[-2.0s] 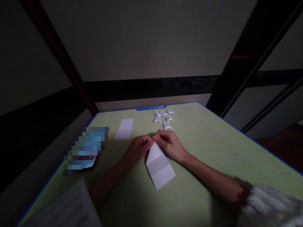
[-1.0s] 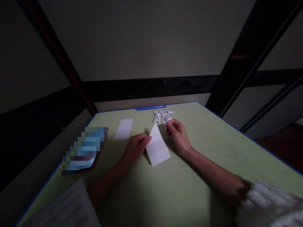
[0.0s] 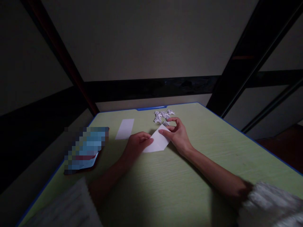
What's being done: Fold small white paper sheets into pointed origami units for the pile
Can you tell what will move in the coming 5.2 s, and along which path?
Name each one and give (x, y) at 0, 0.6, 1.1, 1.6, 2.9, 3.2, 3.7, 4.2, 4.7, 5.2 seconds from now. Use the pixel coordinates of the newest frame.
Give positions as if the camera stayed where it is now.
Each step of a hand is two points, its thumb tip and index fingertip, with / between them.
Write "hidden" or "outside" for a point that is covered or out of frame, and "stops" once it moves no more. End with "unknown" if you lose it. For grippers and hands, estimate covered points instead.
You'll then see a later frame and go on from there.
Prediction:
folded white paper: (158, 141) (153, 145) (154, 141) (156, 142) (149, 148) (148, 148) (150, 148) (153, 158) (155, 155) (153, 162)
left hand: (153, 140)/(152, 141) (155, 140)/(155, 141) (150, 137)/(149, 143) (151, 137)/(151, 142) (149, 135)/(148, 141) (148, 133)/(148, 139) (154, 138)/(154, 145) (160, 146)/(160, 151) (158, 147)/(154, 152) (159, 154)/(152, 159)
right hand: (160, 130)/(169, 121) (154, 140)/(158, 136) (159, 134)/(161, 130) (156, 134)/(156, 132) (155, 143)/(147, 135) (156, 143)/(148, 136) (157, 132)/(154, 130) (157, 144)/(159, 142) (159, 140)/(163, 141) (164, 159)/(164, 157)

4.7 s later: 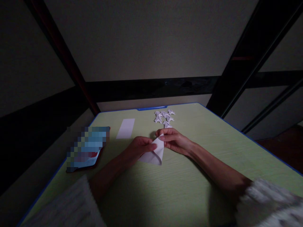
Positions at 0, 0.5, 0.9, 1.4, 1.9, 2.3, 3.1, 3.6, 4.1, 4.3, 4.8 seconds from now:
folded white paper: (155, 154) (153, 160) (154, 162) (154, 150) (151, 143) (151, 144) (151, 144) (152, 145) (155, 149) stops
left hand: (159, 146)/(154, 151) (159, 153)/(152, 157) (159, 156)/(153, 160) (157, 144)/(150, 150) (152, 138)/(150, 143) (154, 139)/(152, 146) (157, 145)/(155, 145) (157, 145)/(156, 146) (160, 150)/(160, 150) (160, 149)/(159, 153) (158, 148)/(158, 152)
right hand: (159, 139)/(163, 140) (164, 158)/(164, 156) (165, 160)/(167, 158) (159, 145)/(157, 137) (157, 147)/(159, 142) (157, 145)/(159, 141) (156, 145)/(158, 142) (157, 138)/(158, 139) (155, 137)/(158, 136) (159, 137)/(163, 137) (159, 138)/(163, 138)

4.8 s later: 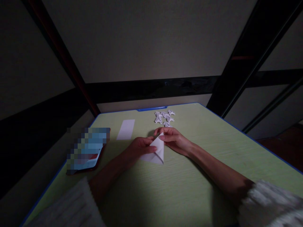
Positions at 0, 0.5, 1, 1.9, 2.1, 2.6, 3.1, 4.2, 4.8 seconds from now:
left hand: (159, 149)/(159, 153) (160, 154)/(161, 155) (159, 155)/(159, 153) (157, 151)/(159, 154) (158, 152)/(155, 156) (158, 146)/(154, 150) (158, 142)/(153, 144) (157, 144)/(152, 146) (156, 145)/(151, 147)
right hand: (160, 139)/(163, 138) (157, 140)/(162, 141) (158, 140)/(163, 141) (160, 140)/(165, 141) (160, 140)/(164, 141) (153, 140)/(157, 138) (154, 138)/(159, 138) (157, 134)/(159, 134) (158, 131)/(160, 135)

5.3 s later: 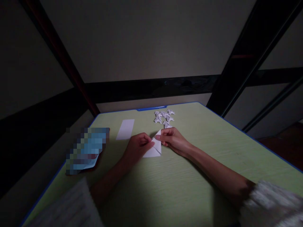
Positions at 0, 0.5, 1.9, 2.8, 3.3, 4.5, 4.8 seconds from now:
folded white paper: (154, 148) (155, 148) (154, 146) (154, 146) (155, 147) (151, 142) (149, 140)
left hand: (155, 144)/(150, 145) (156, 144)/(151, 144) (156, 144)/(156, 140) (155, 142)/(155, 144) (156, 143)/(155, 147) (150, 137)/(148, 142) (148, 135)/(146, 140)
right hand: (154, 140)/(160, 141) (156, 132)/(161, 140) (156, 138)/(158, 137) (156, 136)/(159, 137) (158, 130)/(161, 137) (154, 136)/(161, 144) (152, 140)/(160, 146)

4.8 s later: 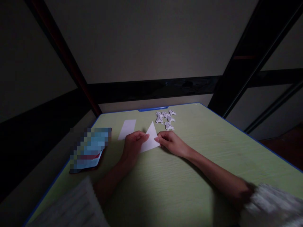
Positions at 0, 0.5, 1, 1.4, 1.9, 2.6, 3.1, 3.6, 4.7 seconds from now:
folded white paper: (151, 140) (150, 135) (162, 143) (161, 156) (172, 141) (155, 137) (154, 148) (154, 149) (152, 144)
left hand: (150, 135)/(148, 140) (150, 134)/(148, 139) (154, 137)/(153, 139) (160, 146)/(154, 155) (156, 144)/(158, 152) (154, 136)/(153, 140) (155, 142)/(153, 148) (155, 142)/(152, 148) (149, 139)/(153, 135)
right hand: (154, 139)/(161, 145) (158, 133)/(161, 138) (162, 131)/(166, 136) (156, 144)/(163, 147) (169, 127)/(174, 132) (160, 130)/(163, 134) (155, 138)/(158, 136) (158, 142)/(156, 138) (155, 138)/(158, 139)

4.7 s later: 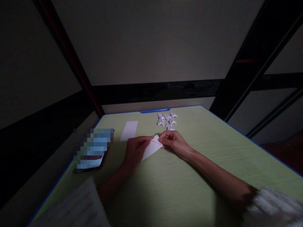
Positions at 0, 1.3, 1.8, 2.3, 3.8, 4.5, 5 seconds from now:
folded white paper: (153, 147) (154, 148) (154, 151) (152, 147) (157, 154) (156, 157) (158, 155)
left hand: (150, 141)/(154, 138) (153, 141)/(151, 150) (155, 143)/(151, 151) (152, 139)/(151, 146) (155, 144)/(153, 145) (156, 144)/(154, 144) (155, 142)/(149, 132)
right hand: (156, 141)/(160, 142) (160, 143)/(162, 143) (159, 145)/(161, 145) (159, 138)/(159, 140) (156, 147)/(155, 143) (155, 146)/(155, 143) (158, 144)/(160, 140)

